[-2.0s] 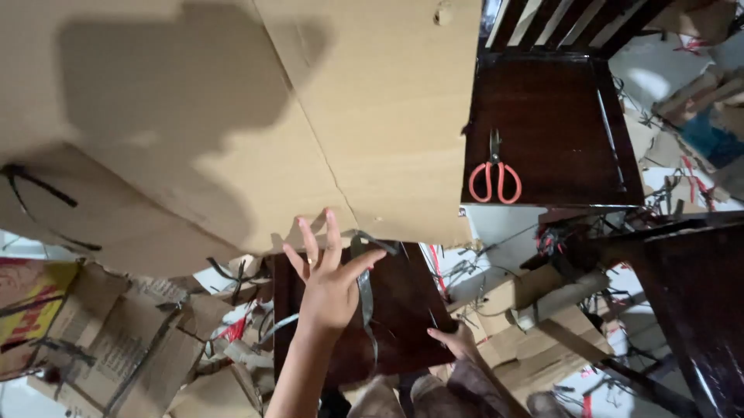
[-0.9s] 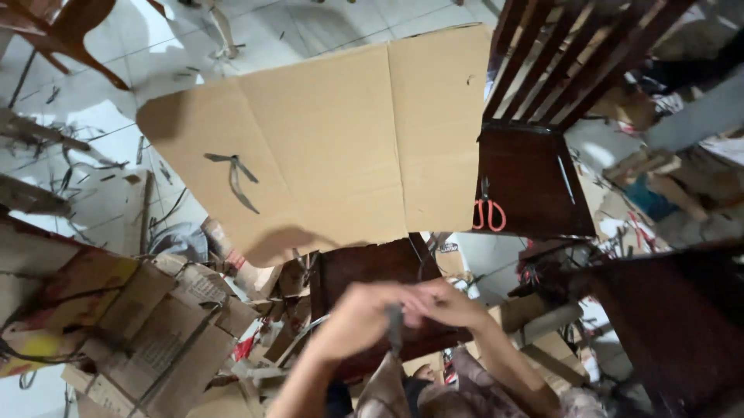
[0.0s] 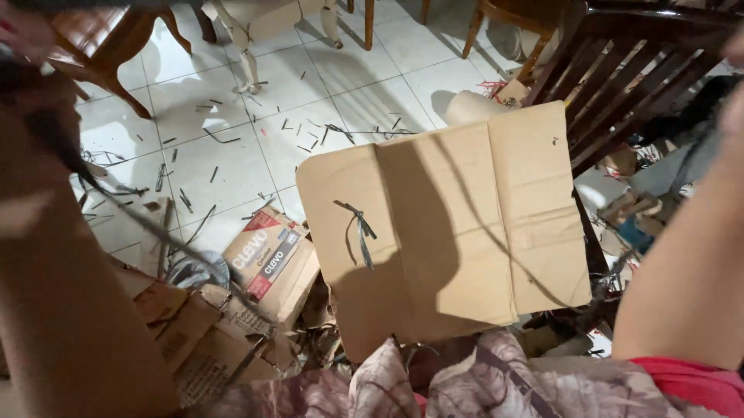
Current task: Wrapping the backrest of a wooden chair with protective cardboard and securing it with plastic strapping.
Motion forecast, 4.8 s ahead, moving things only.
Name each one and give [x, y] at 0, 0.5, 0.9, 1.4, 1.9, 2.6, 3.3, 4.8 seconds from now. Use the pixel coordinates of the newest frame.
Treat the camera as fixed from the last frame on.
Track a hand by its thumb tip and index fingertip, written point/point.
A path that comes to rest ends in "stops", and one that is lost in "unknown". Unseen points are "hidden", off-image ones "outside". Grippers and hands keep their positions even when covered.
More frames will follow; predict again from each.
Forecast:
folded brown cardboard sheet: [448, 226] [448, 226] [434, 206] [432, 210] [437, 182] [423, 175] [423, 183] [417, 182]
long gray plastic strap: [105, 192] [328, 84] [456, 123] [515, 89] [552, 188] [522, 226] [491, 230] hidden
left hand: [15, 37]/[27, 45] [210, 94]/[221, 88] [324, 189]/[325, 163] [335, 219]/[334, 187] [356, 218]/[341, 201] [350, 217]/[331, 197] [343, 220]/[320, 203] [310, 202]/[305, 187]
right hand: [718, 15]/[716, 36] [469, 110]/[463, 120] [446, 118]/[451, 119] [510, 92]/[512, 96] [544, 78]/[527, 97] [523, 227]/[522, 226] [491, 228]/[487, 230] unknown

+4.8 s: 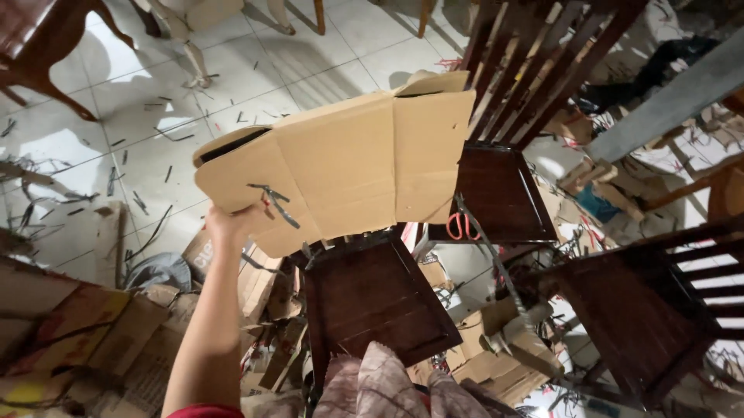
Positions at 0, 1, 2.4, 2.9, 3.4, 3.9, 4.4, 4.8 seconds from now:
folded brown cardboard sheet: [343, 168] [378, 168] [336, 183] stops
long gray plastic strap: hidden hidden [355, 198] [387, 186] [415, 248] [406, 246] [401, 247] [388, 253]
red-handled scissors: [462, 218] [462, 218] [462, 218] [462, 218] [462, 218] [468, 209] [474, 238] [480, 270]
left hand: [231, 197]/[224, 181] [244, 232]/[224, 202] [298, 200]/[301, 203] [445, 258]/[450, 262] [429, 262]/[432, 268] [423, 270]/[432, 263] [427, 274]/[436, 270] [427, 284]/[433, 284]

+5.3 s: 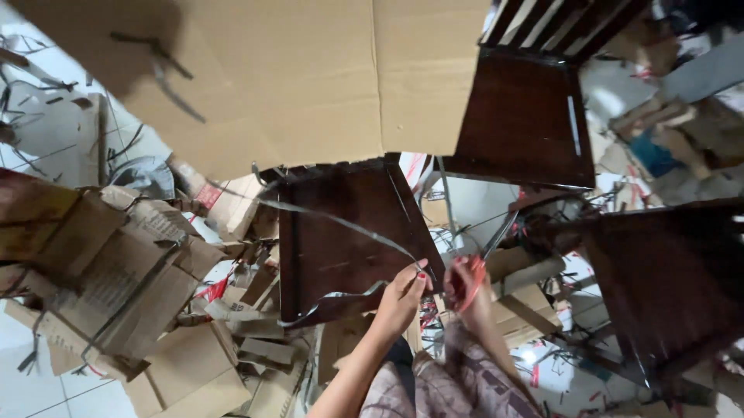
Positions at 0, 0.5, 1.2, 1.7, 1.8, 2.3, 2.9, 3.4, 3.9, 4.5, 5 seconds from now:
long gray plastic strap: [366, 232] [371, 339] [345, 344] [370, 393] [376, 404] [403, 394] [381, 378] [369, 370] [361, 400] [345, 381] [334, 417]
red-handled scissors: [474, 276] outside outside outside outside outside outside outside outside outside outside
left hand: [422, 274]/[433, 278] [425, 401]/[442, 417] [385, 365]/[399, 350] outside outside outside outside outside outside outside outside
right hand: [456, 262]/[458, 268] [429, 413]/[432, 408] outside outside outside outside outside outside outside outside outside

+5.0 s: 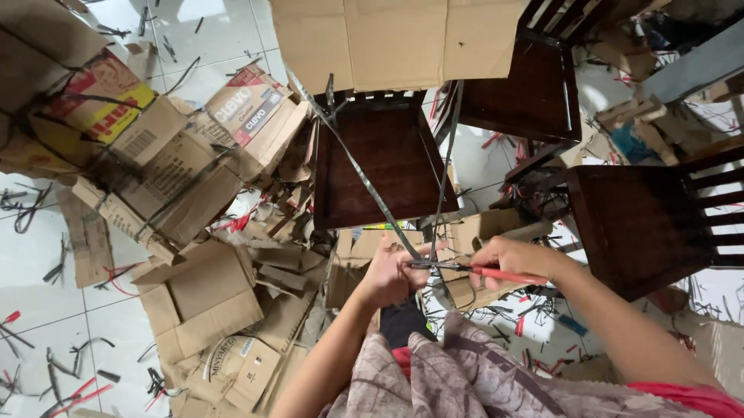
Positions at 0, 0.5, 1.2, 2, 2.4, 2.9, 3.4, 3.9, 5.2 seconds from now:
long gray plastic strap: [384, 209] [394, 179] [400, 174] [401, 181] [399, 182] [402, 194] [371, 189] [344, 226] [447, 154]
red-handled scissors: [479, 271] [488, 269] [483, 272] [476, 286] [469, 288] [445, 278] [444, 219] [429, 206] [419, 192]
left hand: [391, 233]/[443, 247] [441, 217]/[443, 235] [455, 214]/[444, 228] [430, 239]/[445, 238] [443, 227]/[446, 237] [446, 261]/[432, 258] [430, 259]/[412, 260] [406, 298]/[391, 293] [312, 85]/[318, 80]
right hand: [482, 296]/[478, 288] [520, 298]/[482, 286] [490, 270]/[486, 295] [473, 281]/[464, 301] [463, 289]/[468, 308] [436, 270]/[447, 291] [440, 208]/[444, 229] [424, 208]/[436, 200] [452, 118]/[434, 127]

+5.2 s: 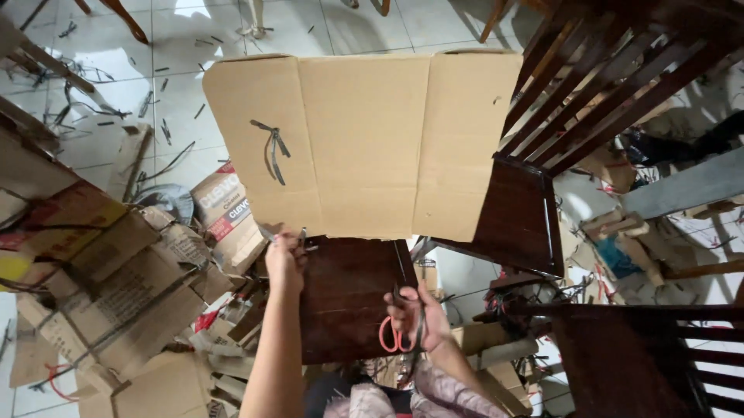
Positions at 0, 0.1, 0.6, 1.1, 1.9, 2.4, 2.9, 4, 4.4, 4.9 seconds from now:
folded brown cardboard sheet: [363, 145] [363, 145] [363, 145] [368, 146] [381, 141] [372, 146] [358, 141] [352, 125] stops
long gray plastic strap: [416, 325] [427, 335] [183, 142] [351, 200] [369, 164] [396, 163] [397, 157] [343, 150] [318, 169] [350, 204]
left hand: [280, 238]/[287, 232] [265, 243]/[269, 232] [156, 159]/[167, 164] [349, 181]/[353, 186] [382, 175]/[373, 181] [379, 160]/[366, 162] [361, 163]/[350, 165] [313, 138]/[307, 172] [242, 189]/[246, 195] [172, 139]/[177, 137]
right hand: [424, 281]/[404, 291] [438, 279]/[427, 295] [617, 188]/[604, 205] [349, 236]/[351, 236] [384, 185]/[381, 190] [484, 158]/[489, 154] [457, 148]/[451, 145] [376, 148]/[375, 144] [369, 168]/[367, 167] [404, 195]/[404, 198]

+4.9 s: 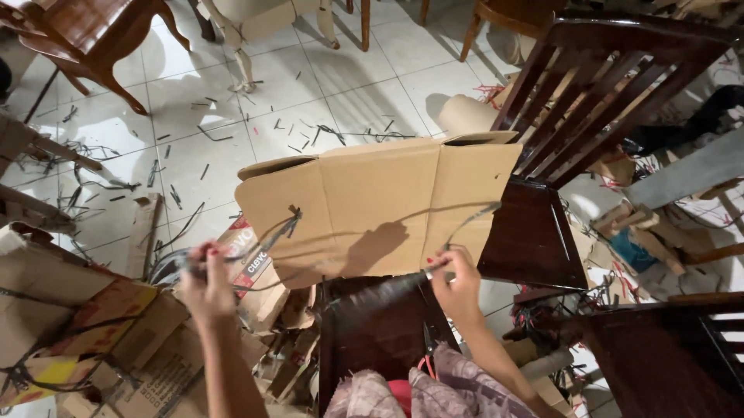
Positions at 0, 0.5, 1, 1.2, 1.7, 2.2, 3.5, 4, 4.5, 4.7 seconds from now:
folded brown cardboard sheet: [378, 207] [378, 207] [378, 207] [378, 207] [378, 207] [378, 207] [379, 206] [384, 185] [380, 188] [387, 186]
long gray plastic strap: [389, 284] [434, 258] [408, 240] [390, 228] [391, 218] [421, 245] [527, 211] [485, 263] [510, 212] [510, 220]
short knotted strap piece: [291, 219] [291, 219] [291, 219] [291, 219] [305, 224] [343, 299] hidden hidden hidden hidden
left hand: [219, 254]/[222, 250] [303, 248]/[260, 236] [330, 281]/[325, 272] [334, 261]/[337, 249] [333, 267]/[336, 259] [305, 252]/[315, 246] [465, 194]/[466, 131] [504, 173]/[480, 155] [499, 161]/[477, 170] [497, 181]/[486, 169]
right hand: [436, 263]/[436, 266] [397, 284]/[401, 296] [346, 236]/[340, 244] [311, 236]/[315, 230] [302, 224]/[306, 226] [364, 287]/[363, 294] [504, 176]/[504, 168] [464, 219]/[467, 215] [471, 192]/[477, 187] [476, 198]/[482, 190]

